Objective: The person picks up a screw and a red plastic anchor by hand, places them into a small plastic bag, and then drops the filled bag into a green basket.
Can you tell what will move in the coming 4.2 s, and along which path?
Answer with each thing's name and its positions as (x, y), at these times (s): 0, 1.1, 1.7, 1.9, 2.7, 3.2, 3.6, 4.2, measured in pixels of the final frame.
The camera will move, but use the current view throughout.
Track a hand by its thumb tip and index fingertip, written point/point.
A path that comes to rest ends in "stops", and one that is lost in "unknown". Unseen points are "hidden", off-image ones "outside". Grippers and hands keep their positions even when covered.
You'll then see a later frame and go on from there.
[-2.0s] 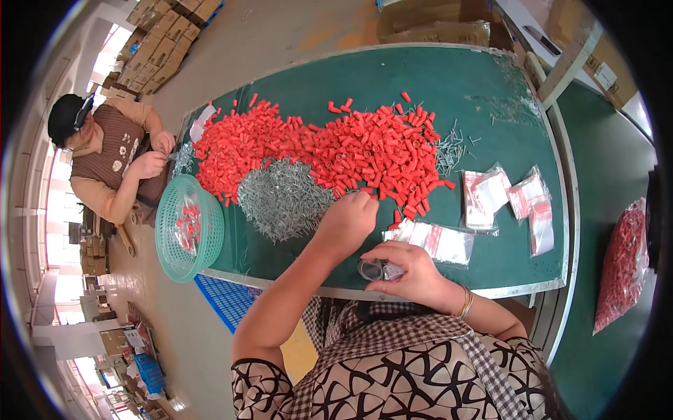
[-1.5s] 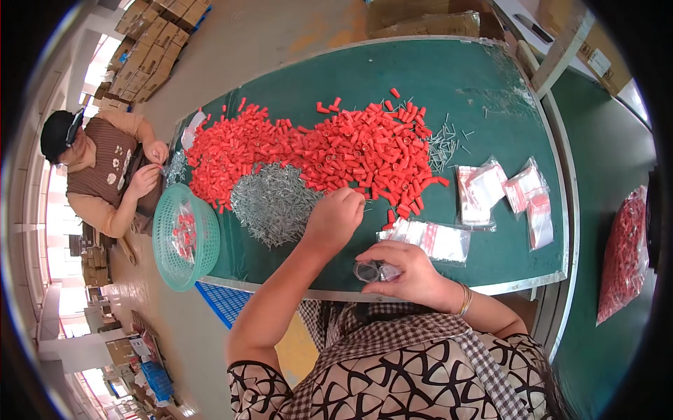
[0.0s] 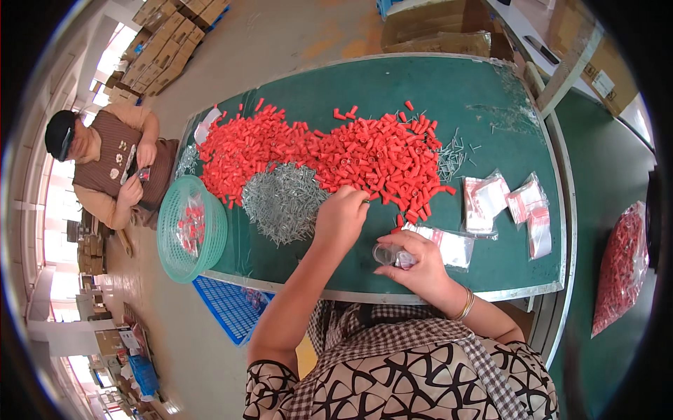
small clear zip bag: (385, 253) (391, 242) (391, 242) (389, 243) (380, 253) (336, 259) hidden hidden
bundle of empty zip bags: (405, 259) (410, 249) (408, 249) (404, 252) (405, 252) (413, 246) (399, 245) (405, 243)
red plastic anchor: hidden (395, 245) (395, 242) (387, 246) (356, 257) (338, 264) hidden hidden
left hand: (366, 205)/(365, 199) (366, 198)/(367, 194) (388, 253)/(384, 235) (386, 257)/(382, 245) (371, 257)/(370, 253) (313, 259)/(310, 257) (273, 255)/(275, 244) (373, 250)/(370, 250)
right hand: (380, 273)/(382, 242) (385, 257)/(392, 228) (383, 254)/(391, 226) (384, 254)/(390, 226) (384, 255)/(384, 252) (393, 249)/(386, 248) (389, 253)/(372, 234) (389, 248)/(377, 239)

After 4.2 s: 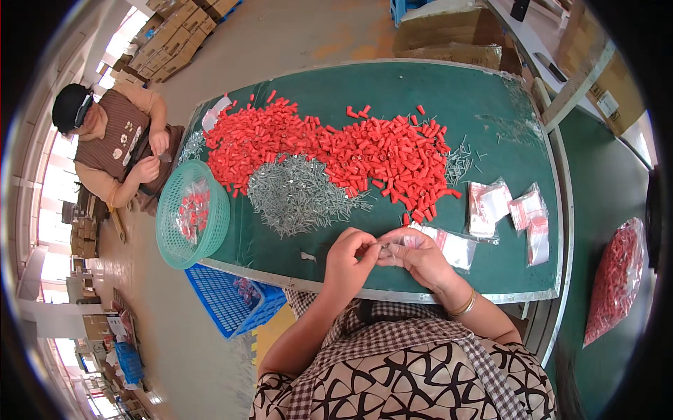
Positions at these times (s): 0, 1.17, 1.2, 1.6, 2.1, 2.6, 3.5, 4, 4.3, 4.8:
small clear zip bag: (387, 251) (381, 254) (381, 254) (379, 252) (378, 248) (375, 245) (365, 246) (377, 267) (383, 258) (382, 260)
bundle of empty zip bags: (409, 243) (406, 250) (406, 250) (407, 247) (411, 248) (403, 256) (398, 259) (396, 266) (403, 258) (402, 260)
left hand: (377, 247)/(374, 247) (374, 253)/(372, 251) (374, 253)/(372, 251) (374, 249)/(374, 246) (363, 236)/(358, 229) (371, 251)/(369, 249) (357, 253)/(356, 252) (367, 268)/(366, 267) (348, 242)/(346, 238) (342, 222)/(343, 220)
right hand: (394, 246)/(382, 237) (383, 253)/(383, 257) (382, 253)/(384, 258) (382, 249)/(386, 257) (386, 253)/(388, 254) (386, 254)/(389, 256) (377, 264)/(381, 236) (374, 282)/(372, 253) stops

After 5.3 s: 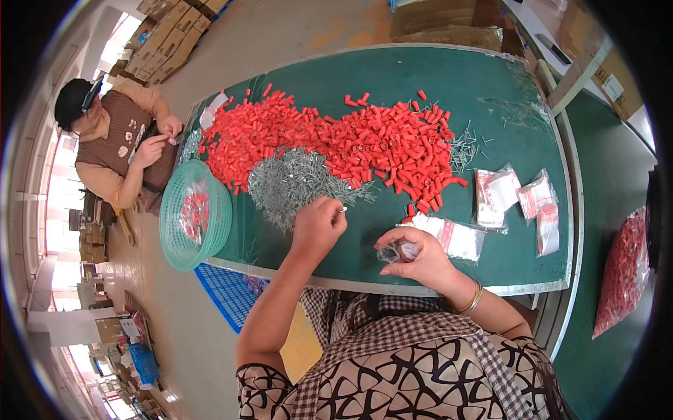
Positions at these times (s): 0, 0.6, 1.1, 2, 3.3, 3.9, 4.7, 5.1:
small clear zip bag: (388, 253) (392, 250) (389, 245) (394, 245) (399, 234) (394, 236) (385, 247) (382, 246)
bundle of empty zip bags: (409, 251) (414, 248) (410, 244) (416, 246) (420, 237) (408, 246) (414, 246) (417, 243)
small silver screws: (343, 209) (348, 186) (368, 235) hidden hidden hidden hidden hidden
red plastic anchor: hidden hidden hidden hidden (380, 209) (393, 239) hidden hidden
left hand: (340, 215)/(336, 211) (350, 207)/(350, 203) (365, 237)/(366, 232) (351, 180)/(351, 179) (379, 222)/(375, 209) (388, 249)/(384, 241) (378, 249)/(377, 242) (368, 250)/(367, 247)
right hand: (383, 274)/(381, 246) (386, 270)/(385, 242) (382, 266)/(383, 236) (387, 268)/(388, 237) (389, 253)/(395, 224) (385, 250)/(389, 219) (390, 249)/(391, 247) (392, 245)/(391, 246)

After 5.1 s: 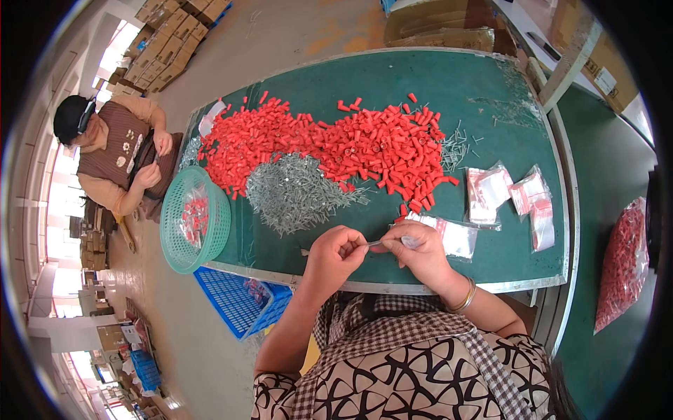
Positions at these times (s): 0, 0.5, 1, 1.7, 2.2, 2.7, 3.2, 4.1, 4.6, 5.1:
small clear zip bag: (375, 246) (378, 246) (348, 247) hidden hidden hidden hidden hidden hidden hidden
small clear zip bag: hidden hidden hidden (395, 244) (391, 240) (361, 247) (371, 257) (376, 253) (370, 246) (374, 246)
bundle of empty zip bags: (410, 241) (405, 242) (417, 234) (403, 233) (402, 230) (410, 230) (390, 259) (401, 243) stops
left hand: (363, 249)/(361, 247) (367, 248)/(365, 246) (328, 249)/(327, 247) (385, 250)/(384, 240) (373, 244)/(373, 244) (338, 249)/(340, 249) (361, 260)/(359, 253) (373, 256)/(371, 243) (363, 250)/(359, 230) (373, 253)/(369, 230)
right hand: (386, 244)/(384, 245) (380, 248)/(380, 246) (394, 239)/(392, 240) (393, 240)/(369, 225) (394, 235)/(379, 225) (407, 223)/(398, 221) (370, 269)/(366, 258) (377, 247)/(380, 251) (383, 243)/(379, 245) (380, 249)/(385, 252)

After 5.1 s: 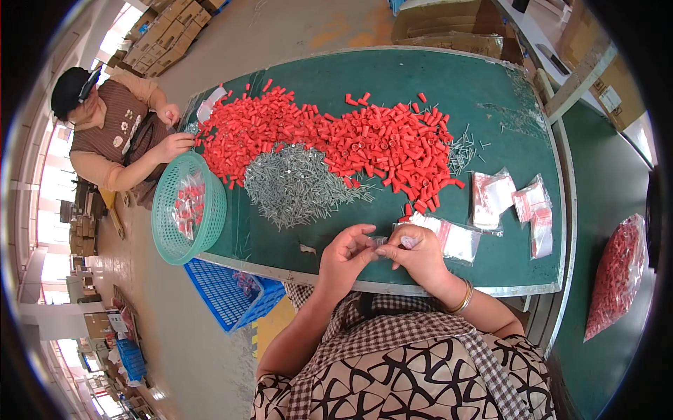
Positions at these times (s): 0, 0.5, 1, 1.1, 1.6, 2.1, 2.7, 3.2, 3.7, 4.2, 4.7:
small clear zip bag: (376, 245) (370, 239) (374, 245) (374, 251) (387, 253) (385, 252) (393, 241) (392, 240) (393, 243) (398, 238) (398, 239)
bundle of empty zip bags: (407, 241) (408, 242) (399, 253) (399, 262) (410, 255) (406, 254) (414, 245) stops
left hand: (375, 252)/(371, 228) (363, 247)/(358, 236) (366, 249)/(364, 245) (365, 250)/(361, 246) (359, 240)/(357, 238) (362, 208)/(363, 205) (363, 211)/(364, 212) (366, 224)/(368, 217) (380, 187)/(377, 182) (378, 216)/(385, 203) (373, 204)/(371, 198)
right hand: (382, 248)/(387, 252) (385, 247)/(384, 248) (385, 251)/(387, 233) (381, 264)/(380, 235) (383, 275)/(379, 240) (381, 272)/(377, 241) (385, 261)/(385, 226) (384, 261)/(384, 226) (386, 263)/(385, 230) (387, 255)/(390, 221) (390, 255)/(391, 221)

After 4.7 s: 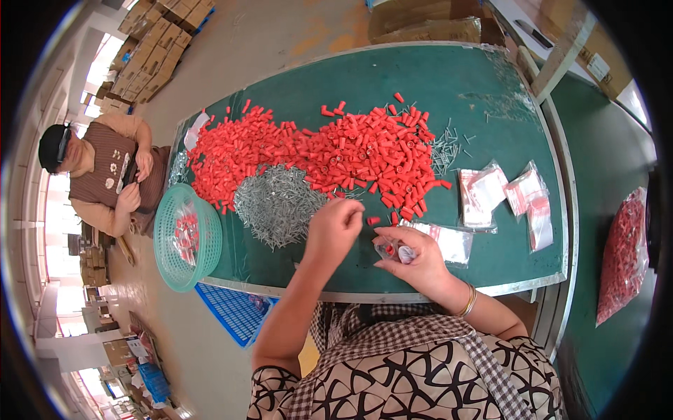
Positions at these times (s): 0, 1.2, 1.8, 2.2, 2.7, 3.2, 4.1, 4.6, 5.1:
small clear zip bag: (387, 249) (397, 237) (386, 245) (376, 254) (377, 259) (378, 262) (371, 257) (367, 257) (184, 246)
bundle of empty zip bags: (406, 254) (415, 244) (406, 250) (407, 249) (405, 254) (406, 253) (409, 247) (402, 248) (399, 240)
red plastic anchor: (390, 251) (399, 239) (385, 250) (375, 257) (376, 262) (379, 265) (369, 259) (366, 260) hidden
red plastic anchor: (373, 220) (377, 249) hidden hidden hidden hidden hidden hidden hidden
left hand: (359, 216)/(356, 210) (378, 255)/(381, 235) (372, 252)/(372, 245) (364, 255)/(365, 243) (367, 257)/(367, 252) (364, 257)/(362, 253) (360, 254)/(357, 252) (357, 257)/(354, 255) (197, 263)/(196, 255)
right hand: (381, 265)/(378, 232) (389, 251)/(389, 217) (381, 255)/(380, 225) (381, 254)/(378, 250) (382, 255)/(383, 253) (381, 256)/(380, 253) (382, 253)/(385, 247) (378, 255)/(381, 252) (389, 247)/(375, 238)

